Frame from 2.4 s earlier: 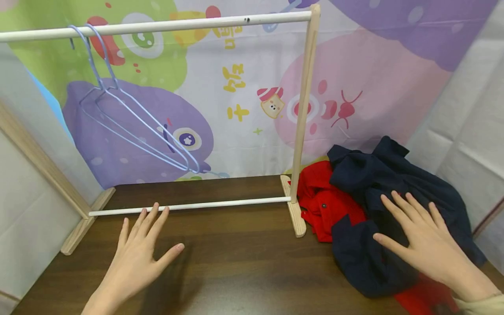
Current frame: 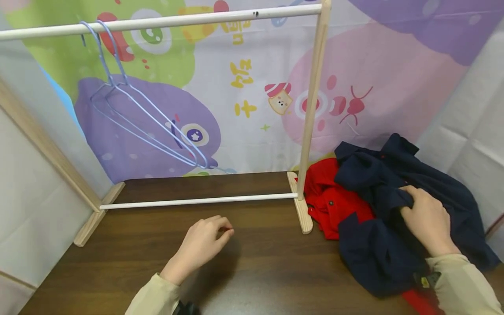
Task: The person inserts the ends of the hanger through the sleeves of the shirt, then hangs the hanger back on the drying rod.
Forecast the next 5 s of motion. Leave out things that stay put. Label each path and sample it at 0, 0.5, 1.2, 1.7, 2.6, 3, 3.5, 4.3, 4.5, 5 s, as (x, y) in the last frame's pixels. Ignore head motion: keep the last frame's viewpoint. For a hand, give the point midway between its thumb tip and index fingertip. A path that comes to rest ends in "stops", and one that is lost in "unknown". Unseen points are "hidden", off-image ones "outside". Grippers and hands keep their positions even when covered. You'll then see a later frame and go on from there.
navy shirt with red buttons: (398, 203) (398, 205) (390, 210) (403, 208) (390, 216) (380, 218) (368, 220) (354, 229) (350, 231) (346, 235)
left hand: (232, 229) (257, 229) (297, 206) (323, 202) (298, 211) (285, 200) (275, 200) (268, 201) (267, 205) (263, 213)
right hand: (390, 194) (397, 183) (379, 183) (349, 200) (324, 237) (309, 242) (312, 244) (372, 187) (378, 182) (374, 176)

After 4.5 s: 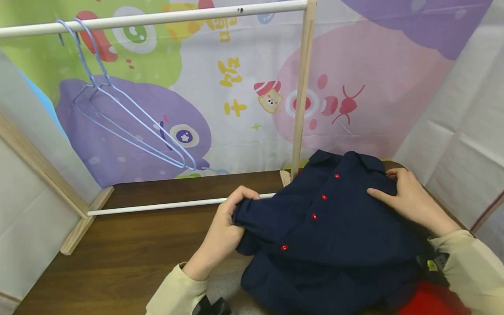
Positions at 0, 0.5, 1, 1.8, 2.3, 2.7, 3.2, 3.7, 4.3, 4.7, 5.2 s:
navy shirt with red buttons: (343, 229) (338, 234) (336, 236) (338, 235) (330, 239) (319, 247) (323, 248) (325, 253) (322, 259) (321, 262) (319, 264)
left hand: (257, 206) (253, 214) (259, 229) (259, 236) (234, 240) (211, 253) (232, 266) (250, 288) (261, 300) (270, 297) (270, 251)
right hand: (370, 179) (365, 173) (365, 173) (364, 163) (364, 150) (363, 143) (354, 148) (348, 153) (331, 170) (313, 177) (308, 188)

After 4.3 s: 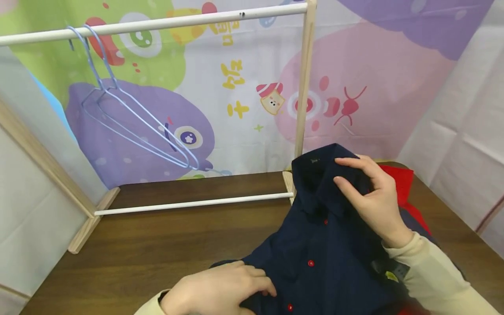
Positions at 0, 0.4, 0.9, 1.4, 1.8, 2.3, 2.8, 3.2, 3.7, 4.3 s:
navy shirt with red buttons: (323, 258) (322, 261) (320, 262) (313, 268) (310, 269) (308, 267) (307, 267) (304, 266) stops
left hand: (263, 298) (272, 296) (272, 250) (253, 204) (256, 204) (259, 210) (265, 203) (263, 196) (253, 193) (247, 186)
right hand: (331, 169) (314, 177) (309, 188) (301, 199) (289, 205) (283, 195) (285, 188) (294, 176) (302, 169) (304, 171)

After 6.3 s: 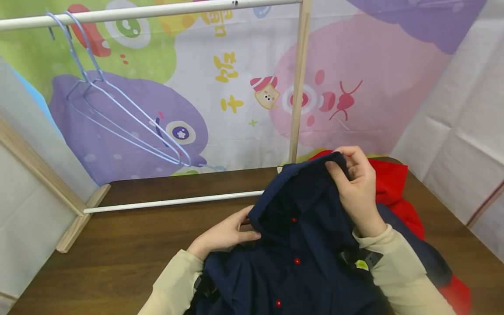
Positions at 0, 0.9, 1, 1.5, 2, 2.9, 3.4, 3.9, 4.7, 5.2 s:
navy shirt with red buttons: (296, 258) (294, 256) (292, 254) (284, 253) (275, 250) (271, 250) (270, 254) (269, 258) stops
left hand: (262, 218) (244, 196) (241, 193) (227, 188) (211, 180) (218, 183) (228, 201) (235, 192) (231, 188) (227, 194)
right hand: (323, 158) (332, 155) (330, 155) (325, 157) (316, 163) (308, 168) (300, 176) (292, 187) (283, 193) (286, 187)

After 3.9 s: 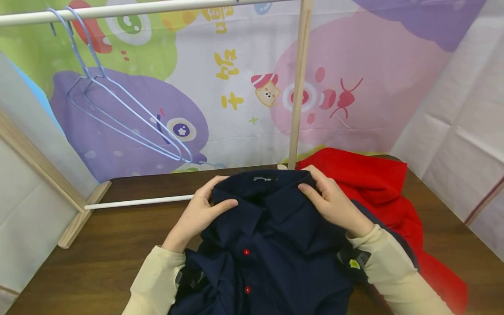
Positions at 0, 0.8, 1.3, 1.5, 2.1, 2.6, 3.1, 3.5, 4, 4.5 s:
left hand: (236, 189) (231, 185) (228, 191) (228, 191) (222, 188) (224, 175) (223, 180) (218, 181) (184, 169) (148, 141)
right hand: (292, 183) (284, 190) (286, 183) (286, 183) (286, 182) (289, 176) stops

